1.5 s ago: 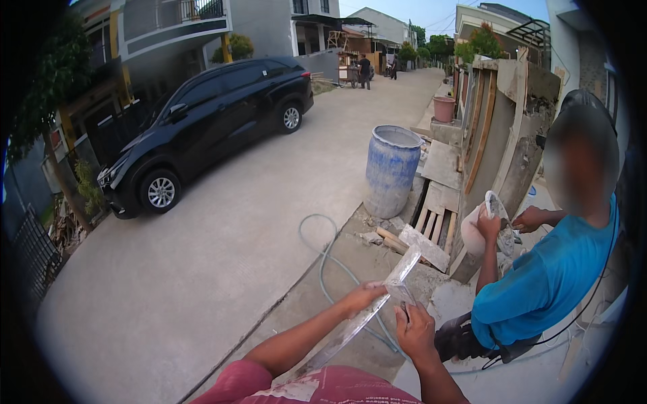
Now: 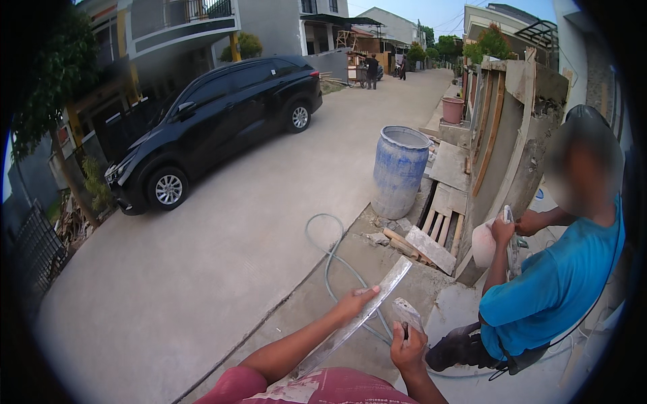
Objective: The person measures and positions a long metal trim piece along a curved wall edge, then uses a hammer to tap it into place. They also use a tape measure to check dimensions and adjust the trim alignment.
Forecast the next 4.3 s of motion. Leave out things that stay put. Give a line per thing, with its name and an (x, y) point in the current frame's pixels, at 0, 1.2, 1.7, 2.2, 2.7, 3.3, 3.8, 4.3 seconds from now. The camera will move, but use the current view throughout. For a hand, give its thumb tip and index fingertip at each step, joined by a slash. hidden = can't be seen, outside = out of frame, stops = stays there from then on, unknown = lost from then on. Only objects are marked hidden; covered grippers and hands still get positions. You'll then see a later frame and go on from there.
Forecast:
long aluminium straightedge: (344, 331) (341, 334) (342, 338) (337, 340) (299, 351) (254, 394) outside (207, 383)
hatchet hammer with dark handle: (406, 321) (390, 320) (391, 322) (388, 318) (374, 309) (396, 279) (403, 281) (372, 344)
left hand: (378, 290)/(379, 302) (365, 307)/(373, 311) (364, 308)/(370, 314) (279, 325)/(285, 324) (205, 393)/(199, 389) outside outside (105, 383)/(104, 376)
right hand: (392, 327)/(397, 320) (388, 290)/(389, 295) (395, 294)/(393, 297) (386, 292)/(387, 294) (374, 274)/(377, 281) (396, 242)/(406, 228) (384, 252)/(391, 255) (361, 326)/(364, 331)

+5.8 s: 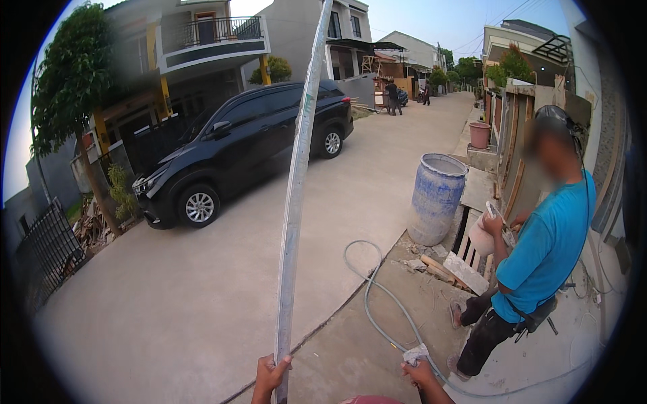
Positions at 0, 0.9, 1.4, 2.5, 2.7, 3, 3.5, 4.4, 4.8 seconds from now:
long aluminium straightedge: (293, 207) (369, 281) (385, 295) (422, 326) (428, 330) (418, 331) (415, 327) (412, 328) (413, 315)
hatchet hammer with dark handle: (417, 364) (374, 311) (365, 364) (415, 362) (417, 360) (409, 364) (406, 361) stops
left hand: (289, 357)/(288, 365) (307, 403)/outside (310, 398)/(300, 398) (311, 395)/(303, 397) (309, 394)/(302, 396) (306, 394)/(300, 396) (301, 391)/(299, 393) (348, 330)/(354, 327) (417, 262)/(427, 278)
right hand: (402, 366)/(406, 366) (373, 283)/(361, 284) (354, 351)/(348, 351) (436, 333)/(424, 329) (434, 332)/(424, 330) (413, 340)/(413, 340) (410, 338)/(411, 338) (407, 336)/(410, 336) (397, 339)/(399, 338)

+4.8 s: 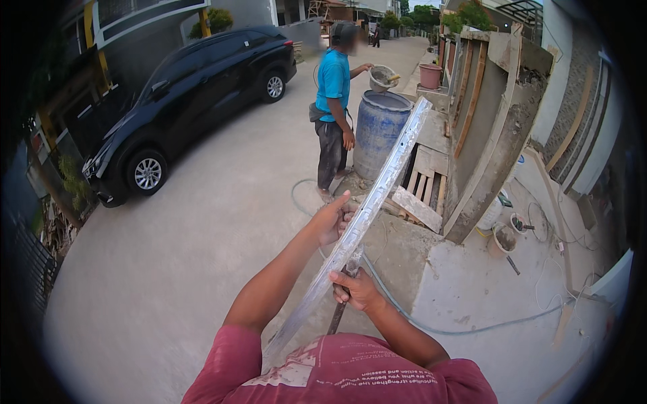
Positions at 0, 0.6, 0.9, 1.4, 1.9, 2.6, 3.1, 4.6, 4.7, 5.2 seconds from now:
long aluminium straightedge: (346, 247) (359, 243) (368, 235) (379, 235) (388, 234) (386, 236) (382, 226) (386, 237) (384, 240) (375, 250)
hatchet hammer with dark handle: (344, 293) (353, 291) (353, 291) (365, 297) (462, 266) (463, 236) (416, 211) (409, 241) (408, 243) (403, 244)
left hand: (347, 193)/(360, 209) (396, 158)/(411, 175) (417, 149)/(428, 164) (395, 190)/(407, 201) (402, 180)/(420, 188) (398, 177)/(412, 188) (389, 176)/(403, 185) (293, 265)/(300, 266) (278, 288)/(284, 287) (233, 355)/(238, 356)
right hand: (332, 274)/(335, 274) (332, 291)/(337, 297) (332, 300)/(332, 300) (344, 303)/(342, 305) (439, 261)/(449, 239) (449, 237)/(454, 222) (416, 223)/(425, 214) (415, 203)/(408, 209) (414, 206)/(408, 213) (406, 210)/(402, 218)

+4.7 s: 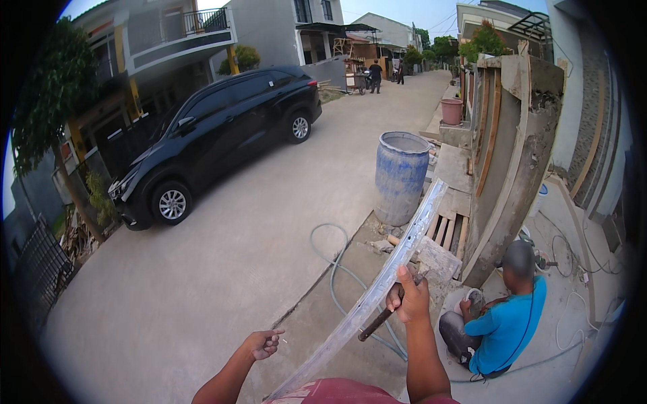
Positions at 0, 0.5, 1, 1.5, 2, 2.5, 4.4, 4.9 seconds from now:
long aluminium straightedge: (369, 301) (361, 309) (362, 328) (369, 327) (341, 339) (380, 340) (602, 298) (603, 271)
hatchet hammer with dark handle: (394, 305) (390, 309) (401, 318) (409, 321) (406, 388) outside (581, 330) (590, 305)
left hand: (275, 332)/(282, 332) (230, 385)/(235, 387) outside outside outside outside (537, 330)/(538, 331) (554, 296)/(551, 296)
right hand: (403, 267)/(398, 273) (397, 270)/(394, 277) (405, 277)/(404, 285) (414, 282)/(412, 289) (399, 394)/(404, 396) outside (602, 302)/(596, 308) (603, 279)/(599, 281)

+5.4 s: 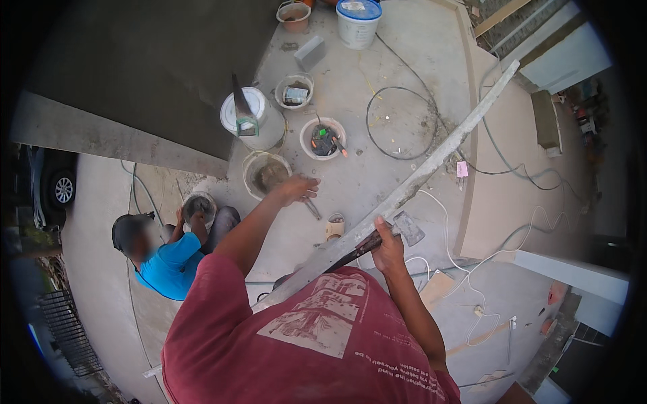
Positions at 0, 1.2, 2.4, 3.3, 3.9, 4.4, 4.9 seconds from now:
long aluminium straightedge: (369, 224) (342, 206) (322, 122) (407, 135) (416, 160) (400, 151) (383, 165)
hatchet hammer with dark handle: (376, 239) (389, 199) (346, 139) stops
left hand: (318, 181)/(316, 185) (334, 243)/(315, 254) (304, 174)/(305, 189) (388, 164)/(380, 181) (407, 195)/(389, 205) (397, 181)/(375, 189) (393, 166)/(374, 175)
right hand: (381, 217)/(374, 219) (384, 195)/(384, 195) (405, 226)/(404, 240) (446, 271)/(444, 275) (459, 245)/(458, 250) (476, 206)/(472, 207) (616, 265)/(617, 231)

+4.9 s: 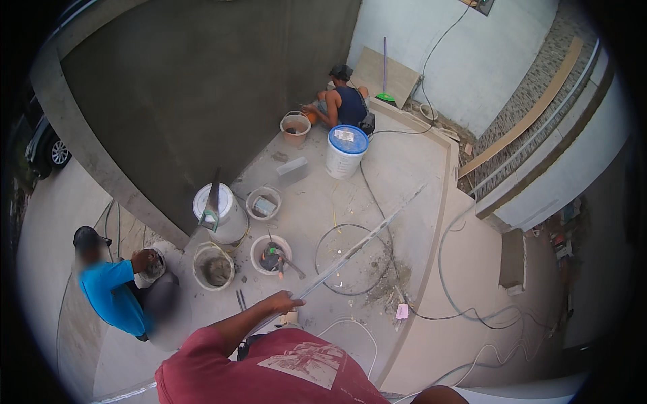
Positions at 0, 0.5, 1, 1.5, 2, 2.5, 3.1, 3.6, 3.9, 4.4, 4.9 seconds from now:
long aluminium straightedge: (298, 299) (276, 316) (312, 295) (319, 284) (252, 329) (223, 337) (196, 326) (201, 273) (179, 233) (161, 239) (155, 241)
left hand: (305, 302)/(291, 304) (305, 307)/(293, 306) (299, 308)/(286, 303) (304, 301)/(290, 296) (298, 309)/(295, 302) (286, 308)/(283, 300) (282, 306)/(275, 291) (234, 268)/(226, 254) (166, 232)/(158, 221) (149, 227)/(140, 229) (141, 235)/(131, 237)
right hand: outside (335, 369)/(345, 342) outside unknown

